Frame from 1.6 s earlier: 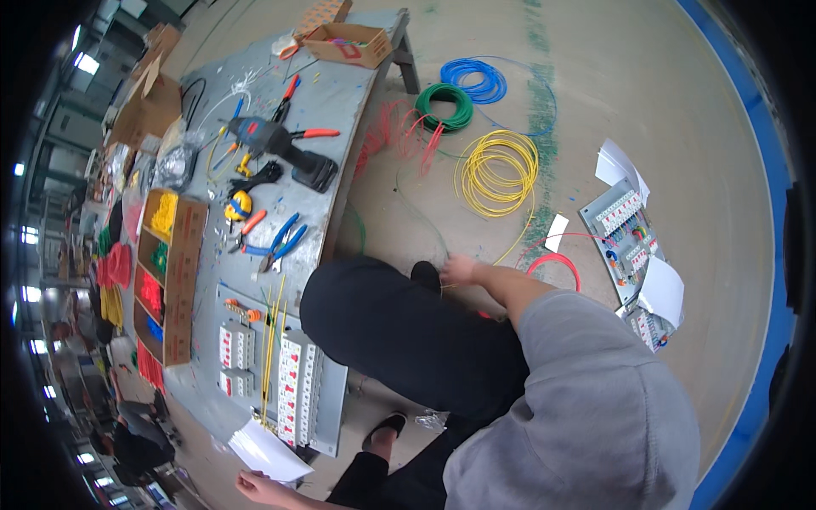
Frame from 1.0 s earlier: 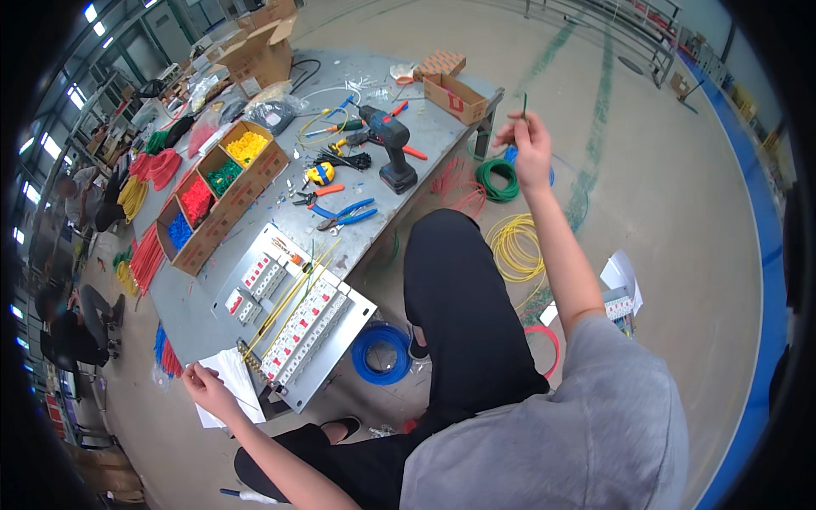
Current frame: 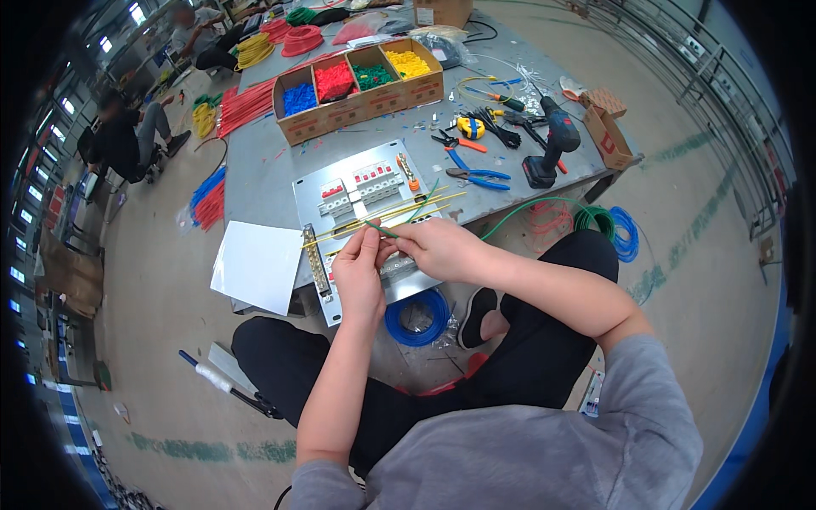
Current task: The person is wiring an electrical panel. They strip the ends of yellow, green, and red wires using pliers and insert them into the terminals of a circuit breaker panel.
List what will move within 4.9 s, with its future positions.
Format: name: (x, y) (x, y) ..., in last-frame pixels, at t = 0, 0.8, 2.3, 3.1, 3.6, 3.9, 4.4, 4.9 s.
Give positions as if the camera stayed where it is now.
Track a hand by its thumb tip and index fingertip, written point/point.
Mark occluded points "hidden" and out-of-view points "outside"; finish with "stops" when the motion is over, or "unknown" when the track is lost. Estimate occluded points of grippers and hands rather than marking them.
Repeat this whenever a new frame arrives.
green wire length: (386, 232) (362, 251) (390, 243) (396, 230) (375, 170) (365, 175) (358, 186) (358, 192)
left hand: (370, 229)/(379, 220) (320, 230)/(332, 226) (389, 247)/(389, 225) (386, 242)/(382, 238) (331, 227)/(329, 228) (337, 220)/(337, 222) (339, 223)/(336, 225) (338, 228)/(335, 228)
right hand: (402, 242)/(402, 247) (381, 256)/(384, 269) (405, 244)/(405, 248) (422, 229)/(421, 229) (441, 120)/(448, 123) (391, 134)/(395, 131) (384, 150)/(384, 152) (386, 164)/(386, 168)

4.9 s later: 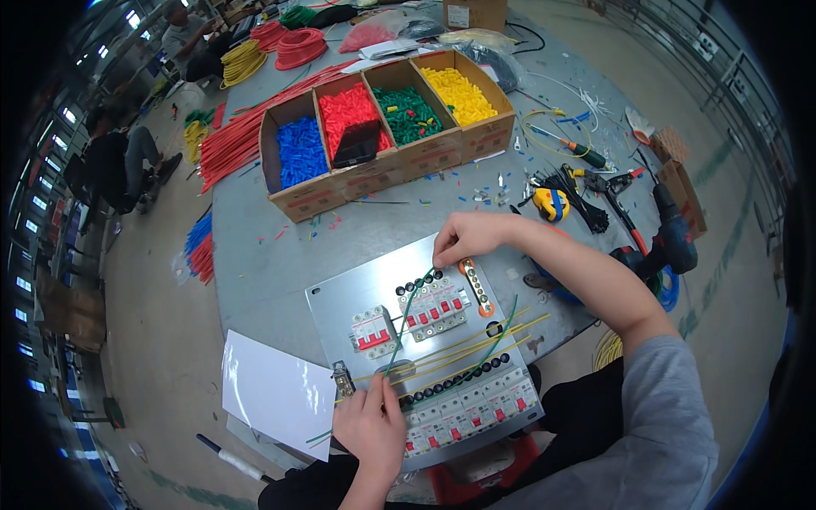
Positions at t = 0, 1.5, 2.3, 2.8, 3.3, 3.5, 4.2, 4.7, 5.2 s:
green wire length: (404, 319) (363, 450) (392, 468) (409, 491) (415, 493) (414, 492) (413, 487) (557, 417) (507, 269)
blue-handled cutting pliers: (546, 282) (543, 273) (569, 438) (503, 435) (509, 438) (510, 439) (521, 453) (596, 397) (595, 279)
left hand: (385, 384)/(380, 379) (449, 449)/(452, 449) (482, 452)/(474, 446) (508, 475)/(505, 468) (515, 475)/(515, 468) (513, 475)/(513, 465) (506, 493)/(510, 486) (300, 440)/(300, 439) (302, 431)/(301, 438)
right hand: (439, 266)/(437, 267) (545, 325)/(543, 281) (559, 472)/(550, 453) (509, 461)/(514, 443) (508, 458)/(522, 437) (507, 461)/(524, 441) (516, 478)/(505, 473) (611, 408)/(598, 413) (587, 312)/(593, 297)

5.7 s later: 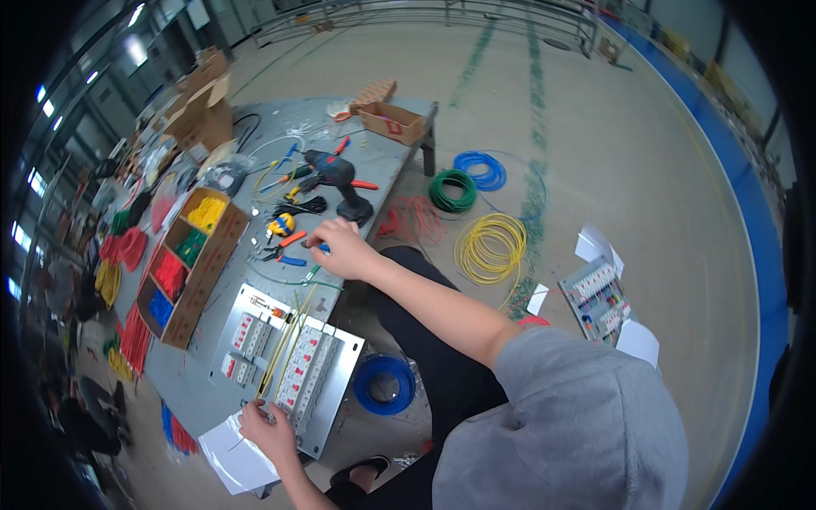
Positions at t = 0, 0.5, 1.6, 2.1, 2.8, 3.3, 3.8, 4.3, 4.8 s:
red wire length: hidden hidden (504, 303) (508, 262) (422, 428) (417, 417) (409, 429) (411, 434) (411, 436)
left hand: (273, 406)/(265, 406) (271, 387)/(267, 387) (272, 388)/(269, 390) (301, 382)/(297, 383) (334, 415)/(342, 415) (364, 408)/(378, 407) (345, 421)/(375, 438) (345, 427)/(359, 432) (331, 446)/(342, 439)
right hand: (320, 255)/(320, 247) (423, 314)/(414, 320) (508, 292)/(510, 290) (509, 239)/(497, 263) (469, 425)/(495, 426) (446, 424)/(461, 434) (434, 430)/(447, 441) (432, 430)/(433, 438) (437, 428)/(442, 436)

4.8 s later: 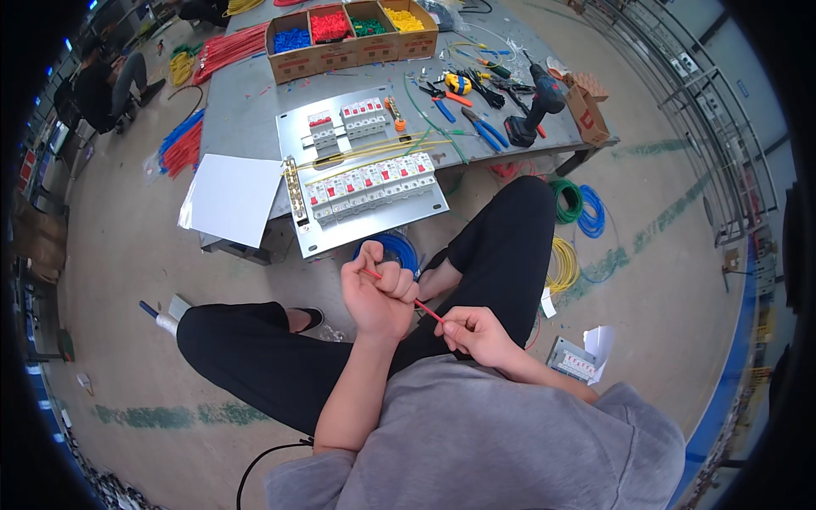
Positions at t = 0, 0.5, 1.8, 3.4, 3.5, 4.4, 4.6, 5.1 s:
red wire length: (426, 309) (435, 283) (479, 268) (345, 127) (345, 126) (340, 128) (335, 120) (270, 163)
left hand: (357, 251)/(378, 255) (406, 294)/(386, 250) (351, 229)/(350, 234) (330, 151)/(333, 164) (330, 152)/(332, 165) (326, 156)/(329, 169) (322, 151)/(323, 164) (339, 134)/(335, 119)
right hand: (442, 324)/(436, 335) (459, 318)/(452, 330) (607, 302)/(612, 304) (362, 101)/(367, 104) (362, 102)/(366, 105) (361, 97)/(361, 104) (362, 88)/(362, 94) (344, 120)/(350, 121)

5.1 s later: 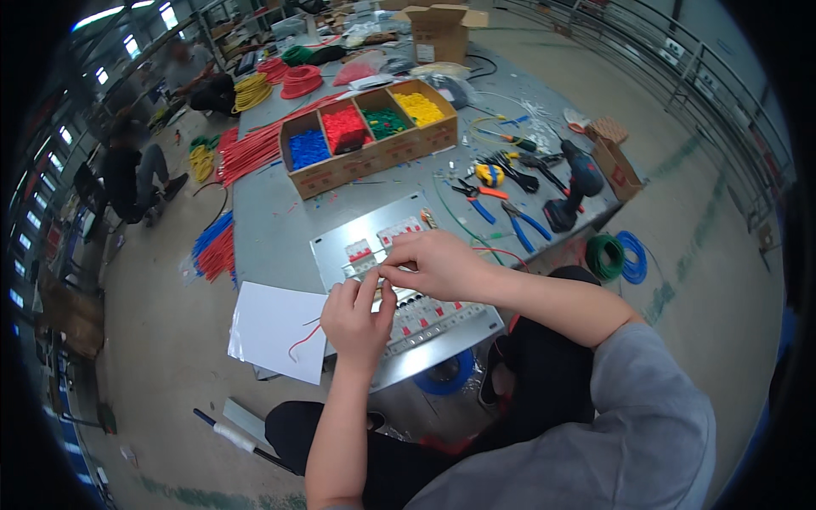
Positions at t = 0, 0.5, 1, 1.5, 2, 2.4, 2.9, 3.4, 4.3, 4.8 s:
blue-handled cutting pliers: (523, 223) (531, 223) (540, 223) (488, 346) (478, 358) (493, 352) (531, 316) (506, 261) (519, 232) (519, 232)
red wire length: (319, 328) (339, 338) (332, 359) (394, 379) (405, 382) (405, 376) (500, 317) (422, 273) (448, 271) (448, 271)
left hand: (384, 284)/(377, 272) (396, 304)/(393, 304) (401, 304)/(395, 307) (461, 341)/(457, 336) (469, 348)/(468, 342) (474, 351)/(473, 345) (400, 336)/(401, 333) (297, 304)/(295, 314) (282, 311)/(279, 311) (281, 360)/(273, 363)
right hand: (388, 276)/(394, 272) (484, 223)/(492, 217) (551, 221)/(542, 226) (484, 355)/(480, 330) (477, 361)/(481, 328) (469, 363)/(482, 348) (525, 293)/(519, 309) (488, 238)/(493, 243) (577, 248)/(576, 252) (594, 341)/(597, 335)

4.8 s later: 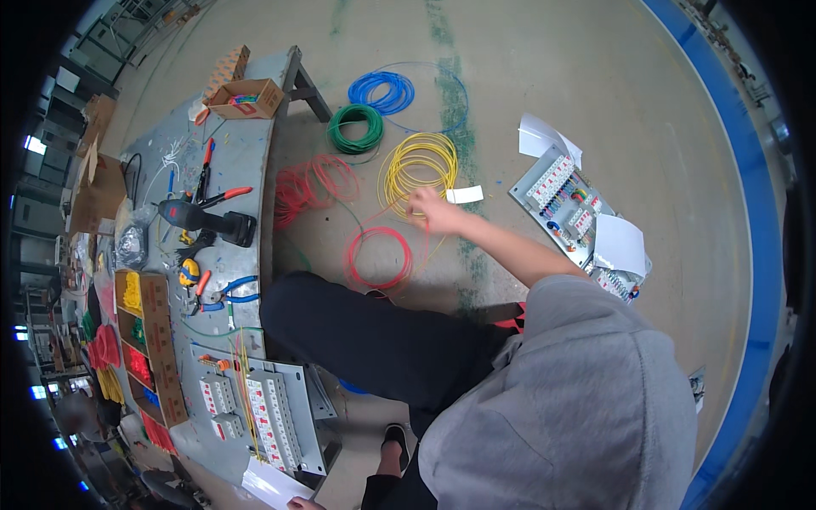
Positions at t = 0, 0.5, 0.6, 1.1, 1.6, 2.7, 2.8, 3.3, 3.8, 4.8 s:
small red wire coil: (380, 258) (380, 258) (380, 259) (394, 249) (366, 222) (464, 77) stops
loose tangled red wire coil: (314, 186) (314, 186) (314, 186) (314, 186) (314, 186) (314, 186) (314, 186) (321, 170) (322, 206) (315, 197)
left hand: (294, 497)/(297, 501) (310, 496)/(311, 500) (308, 492)/(309, 496) (317, 491)/(318, 493) (298, 489)/(301, 490) (315, 500)/(314, 502) (321, 505)/(322, 507) (333, 488)/(335, 492) (343, 495)/(347, 500) (342, 500)/(346, 501)
right hand: (412, 223)/(410, 212) (405, 286)/(392, 275) (400, 289)/(393, 278) (392, 286)/(399, 281) (380, 201)/(383, 212) (412, 196)/(411, 175) (385, 232)/(383, 211) (319, 178)/(327, 172) (366, 215)/(366, 214) (396, 213)/(384, 190)

